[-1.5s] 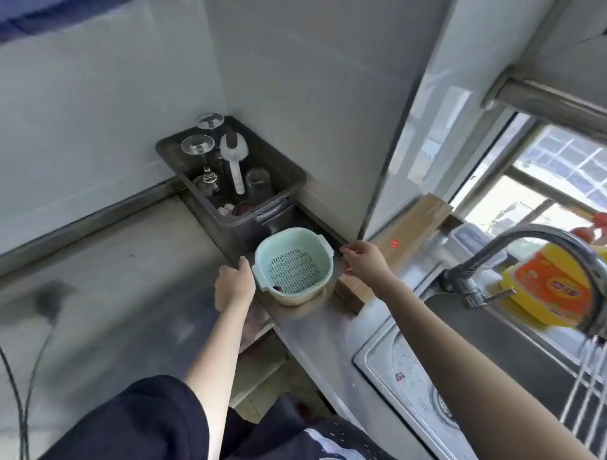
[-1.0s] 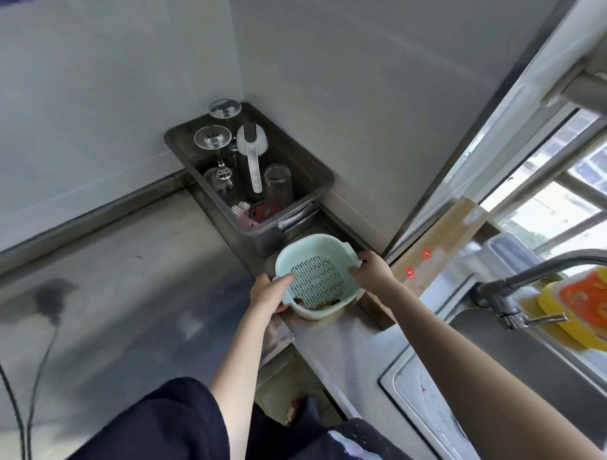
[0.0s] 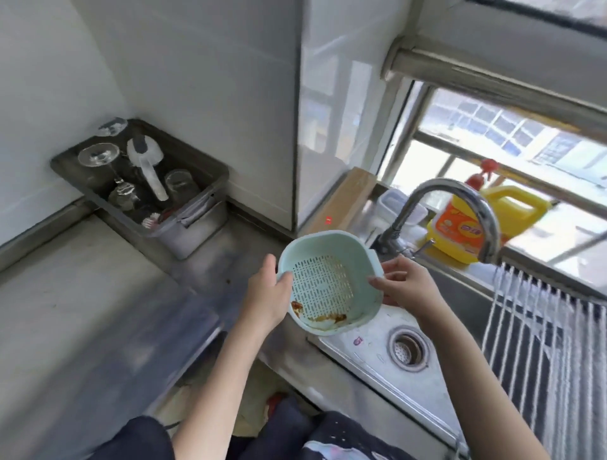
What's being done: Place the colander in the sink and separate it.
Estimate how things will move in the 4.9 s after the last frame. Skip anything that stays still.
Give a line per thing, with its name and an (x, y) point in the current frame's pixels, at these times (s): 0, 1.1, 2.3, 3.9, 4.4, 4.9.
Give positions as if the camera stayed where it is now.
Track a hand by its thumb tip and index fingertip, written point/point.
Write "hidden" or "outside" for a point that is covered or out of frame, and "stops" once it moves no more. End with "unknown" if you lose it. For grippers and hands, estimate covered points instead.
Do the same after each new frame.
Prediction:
mint green colander: (329, 282) (431, 346) (427, 309) (500, 322) (499, 330) (499, 330)
cream colander: hidden hidden hidden (396, 318) (412, 325) (418, 323)
transparent plastic bowl: hidden (382, 364) hidden (368, 308) (373, 313) (379, 317)
left hand: (284, 272)/(281, 279) (385, 309)/(382, 320) (366, 301)/(374, 306) (379, 320)/(377, 322) (386, 323)/(379, 329) (393, 327)/(389, 332)
right hand: (368, 280)/(377, 274) (443, 374)/(447, 382) (444, 334)/(444, 332) (431, 361)/(431, 367) (410, 364)/(405, 368) (389, 331)/(392, 333)

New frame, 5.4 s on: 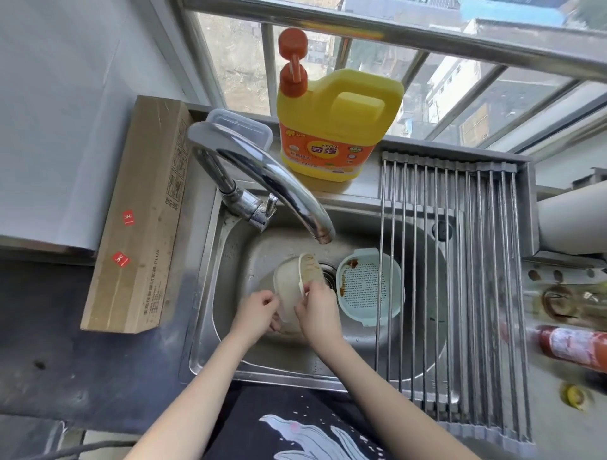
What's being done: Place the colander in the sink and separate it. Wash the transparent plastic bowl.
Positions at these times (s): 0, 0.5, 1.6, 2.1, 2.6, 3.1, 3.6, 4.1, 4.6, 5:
cream colander: (300, 284) (353, 277) (379, 299) stops
transparent plastic bowl: (273, 296) (278, 286) (307, 275) (295, 175) (288, 185) (327, 183) (334, 277) (311, 280) (331, 272) (316, 279)
chrome faucet lever: (271, 204) (271, 204) (271, 204) (271, 204) (271, 204) (271, 204) (271, 204) (276, 221) (282, 216) (282, 216)
left hand: (277, 297)/(279, 311) (257, 294)/(263, 309) (247, 250)/(251, 278) (224, 173)/(233, 199) (228, 185)/(225, 215) (252, 166)/(250, 169) (300, 250)/(297, 265) (265, 272)/(279, 282) (278, 265)/(293, 271) (286, 287)/(282, 291)
right hand: (304, 300)/(304, 292) (340, 295)/(335, 287) outside outside/(257, 34) outside (357, 115)/(339, 114) (295, 160)/(286, 159) (278, 219)/(287, 226) (371, 235)/(372, 258) (346, 242)/(341, 231)

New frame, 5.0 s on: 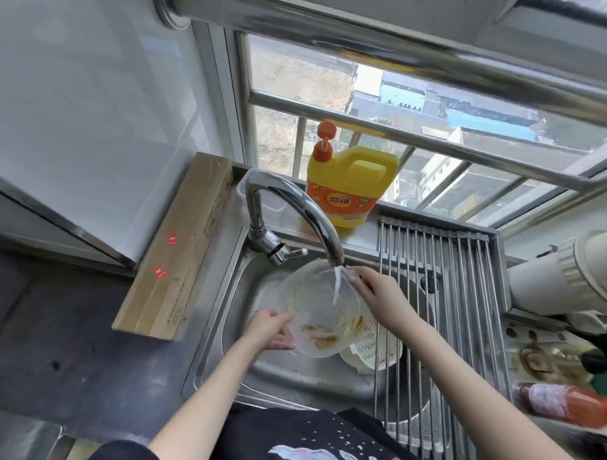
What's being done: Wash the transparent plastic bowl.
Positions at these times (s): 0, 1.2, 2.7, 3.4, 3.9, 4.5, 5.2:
transparent plastic bowl: (321, 309) (332, 312) (324, 292) (320, 284) (324, 284) (343, 320) (321, 329)
left hand: (292, 315)/(288, 319) (297, 323)/(305, 337) (287, 295)/(286, 301) (296, 307)/(295, 308) (299, 308)/(300, 308) (307, 330)/(309, 342) (286, 324)/(286, 339)
right hand: (349, 278)/(344, 270) (304, 267)/(300, 277) (317, 338)/(320, 310) (309, 330)/(313, 311) (325, 326)/(313, 307) (333, 297)/(341, 288) (326, 287)/(322, 274)

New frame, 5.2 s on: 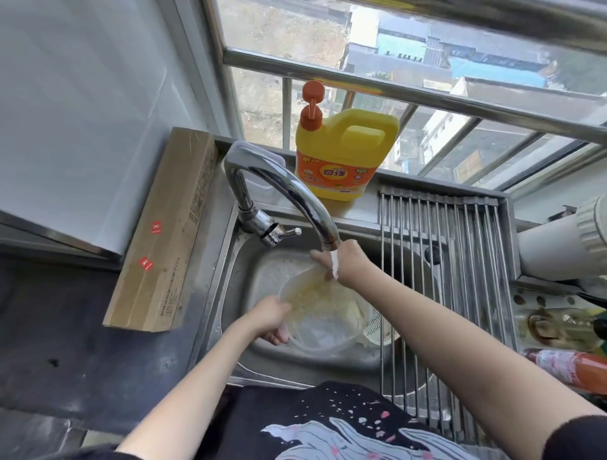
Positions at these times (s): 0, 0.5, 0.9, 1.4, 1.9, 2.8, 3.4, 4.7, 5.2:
transparent plastic bowl: (322, 309) (306, 306) (295, 283) (328, 272) (315, 274) (322, 278) (325, 264) (333, 283) (333, 276)
left hand: (285, 307)/(286, 322) (271, 299)/(269, 306) (277, 301)/(282, 306) (303, 287)/(313, 296) (299, 300)/(309, 310) (296, 302)/(304, 306) (304, 291)/(316, 300) (307, 307)/(320, 323) (294, 285)/(298, 290)
right hand: (324, 265)/(320, 252) (312, 263)/(316, 259) (333, 270)/(312, 248) (314, 322)/(289, 283) (330, 317)/(323, 310) (362, 298)/(341, 261) (303, 319)/(302, 301) (313, 268)/(310, 270) (350, 290)/(346, 249)

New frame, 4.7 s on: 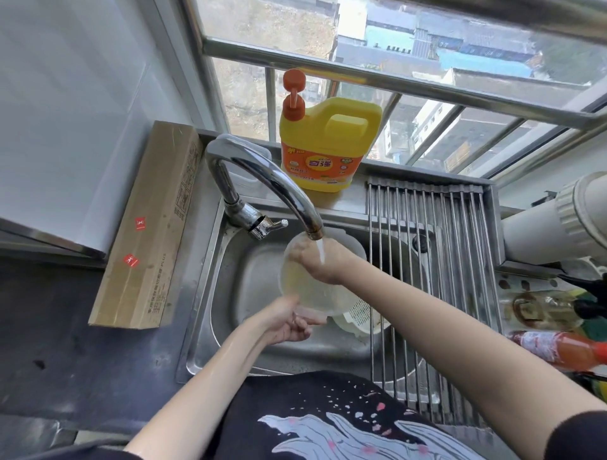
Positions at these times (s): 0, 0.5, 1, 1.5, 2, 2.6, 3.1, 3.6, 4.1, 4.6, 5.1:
transparent plastic bowl: (322, 274) (322, 267) (307, 266) (306, 254) (305, 268) (284, 306) (302, 287) (313, 255) (321, 279) (332, 268) (329, 289)
left hand: (297, 299)/(311, 314) (284, 278)/(287, 282) (272, 279)/(278, 294) (276, 273)/(283, 287) (278, 253)/(285, 302) (287, 246)/(287, 269) (319, 221)/(301, 231) (284, 272)/(282, 277) (276, 278)/(283, 281) (288, 268)/(288, 275) (290, 285)/(292, 291)
right hand: (302, 260)/(299, 263) (340, 281)/(335, 240) (353, 275)/(327, 245) (333, 298)/(328, 300) (308, 288)/(318, 293) (308, 273)/(301, 283) (320, 261)/(320, 271) (325, 308)/(323, 307) (340, 293)/(328, 250) (309, 304)/(308, 307) (319, 232)/(313, 239)

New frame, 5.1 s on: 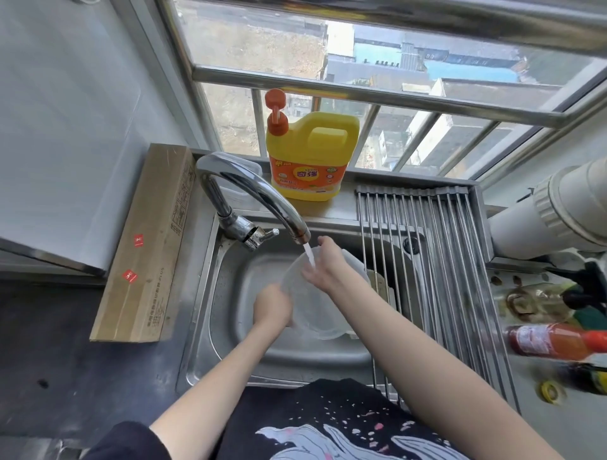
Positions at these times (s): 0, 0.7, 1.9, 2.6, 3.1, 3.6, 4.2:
transparent plastic bowl: (323, 294) (305, 277) (304, 276) (308, 282) (295, 284) (296, 281) (294, 291)
left hand: (285, 292)/(288, 299) (262, 272)/(262, 273) (261, 269)/(262, 274) (291, 261)/(288, 272) (283, 246)/(291, 256) (289, 226)/(311, 237) (290, 237)/(301, 243)
right hand: (311, 239)/(305, 246) (329, 320)/(331, 304) (333, 287)/(319, 265) (328, 242)/(319, 244) (287, 295)/(284, 260) (317, 237)/(304, 247) (291, 256)/(292, 242)

